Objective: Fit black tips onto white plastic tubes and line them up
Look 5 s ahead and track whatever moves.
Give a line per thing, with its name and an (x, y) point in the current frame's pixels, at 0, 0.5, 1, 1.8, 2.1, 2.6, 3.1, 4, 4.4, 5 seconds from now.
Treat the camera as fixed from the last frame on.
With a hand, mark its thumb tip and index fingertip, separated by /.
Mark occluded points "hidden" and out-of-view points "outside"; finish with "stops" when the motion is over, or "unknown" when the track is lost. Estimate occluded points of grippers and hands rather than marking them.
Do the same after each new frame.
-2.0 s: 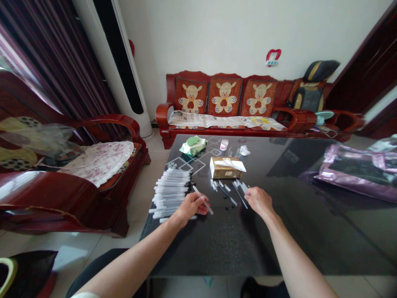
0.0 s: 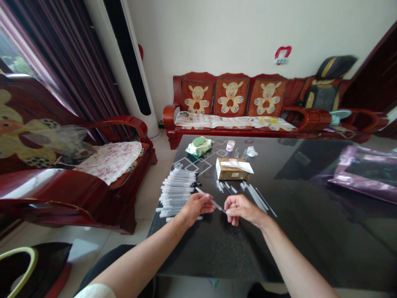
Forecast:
small black tip: hidden hidden (239, 208) (239, 208) (239, 208) (237, 208) (231, 202) (223, 200) stops
right hand: (226, 212)/(226, 210) (225, 215)/(225, 209) (255, 190)/(253, 194) (254, 202)/(257, 203) (248, 203)/(248, 205) (237, 207)/(240, 208) (232, 201)/(231, 202) (224, 203)/(224, 201) stops

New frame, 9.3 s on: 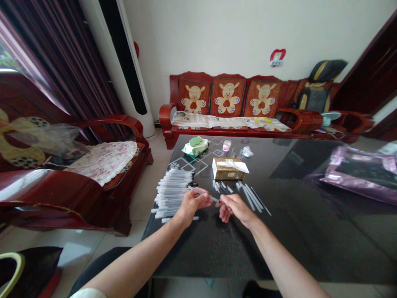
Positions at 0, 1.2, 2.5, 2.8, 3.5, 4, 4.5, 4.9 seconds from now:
white plastic tube: (205, 195) (205, 197) (207, 201) (210, 202) (215, 197) (235, 193) stops
left hand: (208, 194)/(208, 194) (211, 199)/(211, 198) (212, 203)/(213, 202) (215, 208)/(215, 204) (213, 213)/(221, 208) (210, 206)/(215, 196) (217, 195)/(221, 193) (215, 193)/(219, 193)
right hand: (221, 195)/(217, 207) (214, 208)/(215, 214) (242, 196)/(240, 200) (237, 193)/(235, 196) (212, 202)/(209, 204) (232, 191)/(229, 194) stops

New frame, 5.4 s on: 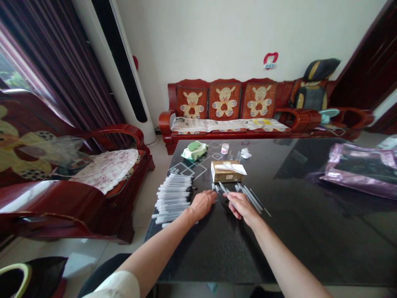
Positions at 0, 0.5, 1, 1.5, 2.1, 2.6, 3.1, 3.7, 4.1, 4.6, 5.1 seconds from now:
white plastic tube: (228, 195) (219, 199) (218, 200) (217, 203) (212, 203) (215, 204) (208, 202) (208, 204) (211, 206) stops
small translucent cone tip: (210, 191) (203, 195) (204, 196) (203, 199) hidden hidden hidden hidden hidden hidden hidden
left hand: (215, 200)/(216, 201) (202, 193)/(204, 196) (202, 194)/(204, 198) (204, 197)/(205, 201) (201, 194)/(204, 199) (203, 194)/(205, 199) (197, 187)/(203, 193) (197, 188)/(202, 194) (200, 191)/(204, 197) (199, 190)/(206, 194) (202, 194)/(205, 199)
right hand: (227, 194)/(223, 195) (225, 197)/(219, 200) (224, 200)/(220, 202) (222, 202)/(218, 204) (215, 205)/(213, 210) (217, 203)/(215, 212) (210, 204)/(207, 209) (211, 205)/(209, 214) (215, 205)/(213, 215) stops

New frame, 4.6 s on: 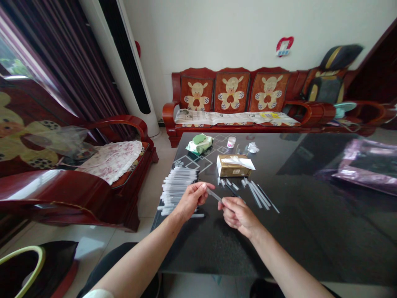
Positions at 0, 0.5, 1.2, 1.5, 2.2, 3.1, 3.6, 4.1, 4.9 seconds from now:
white plastic tube: (219, 199) (220, 200) (224, 205) (221, 204) (207, 193) (216, 199) stops
left hand: (207, 184)/(214, 188) (210, 188)/(212, 193) (212, 193)/(214, 198) (210, 192)/(215, 197) (190, 191)/(192, 191) (200, 198)/(202, 197) (204, 199)/(206, 198) (204, 198)/(206, 199) (207, 201)/(208, 200)
right hand: (223, 199)/(221, 208) (224, 200)/(221, 210) (227, 204)/(223, 214) (226, 203)/(222, 212) (230, 196)/(227, 201) (237, 198)/(234, 191) (237, 195)/(236, 191) (237, 196)/(234, 190) (233, 195)/(229, 189)

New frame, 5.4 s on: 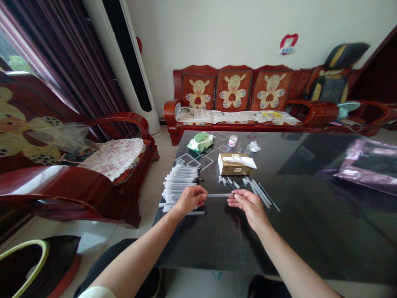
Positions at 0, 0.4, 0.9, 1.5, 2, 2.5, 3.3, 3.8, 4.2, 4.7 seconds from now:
white plastic tube: (219, 195) (219, 195) (213, 206) (194, 209) (194, 209) (194, 209) hidden hidden hidden hidden
white plastic tube: (256, 192) (256, 192) (256, 192) (256, 192) (256, 192) (256, 192) (249, 194) (231, 200) (223, 204) (222, 204)
left hand: (208, 196)/(208, 196) (207, 196)/(207, 196) (202, 208)/(204, 207) (183, 207)/(185, 209) (182, 209)/(187, 207) (204, 204)/(204, 203) (215, 209)/(218, 208) (221, 203)/(220, 201) (217, 195)/(215, 199) (217, 196)/(216, 200)
right hand: (234, 194)/(233, 192) (236, 191)/(232, 196) (226, 200)/(227, 210) (215, 212)/(209, 212) (220, 211)/(214, 208) (253, 195)/(252, 197) (254, 203)/(253, 208) (236, 210)/(237, 213) (239, 198)/(238, 203) (240, 196)/(237, 194)

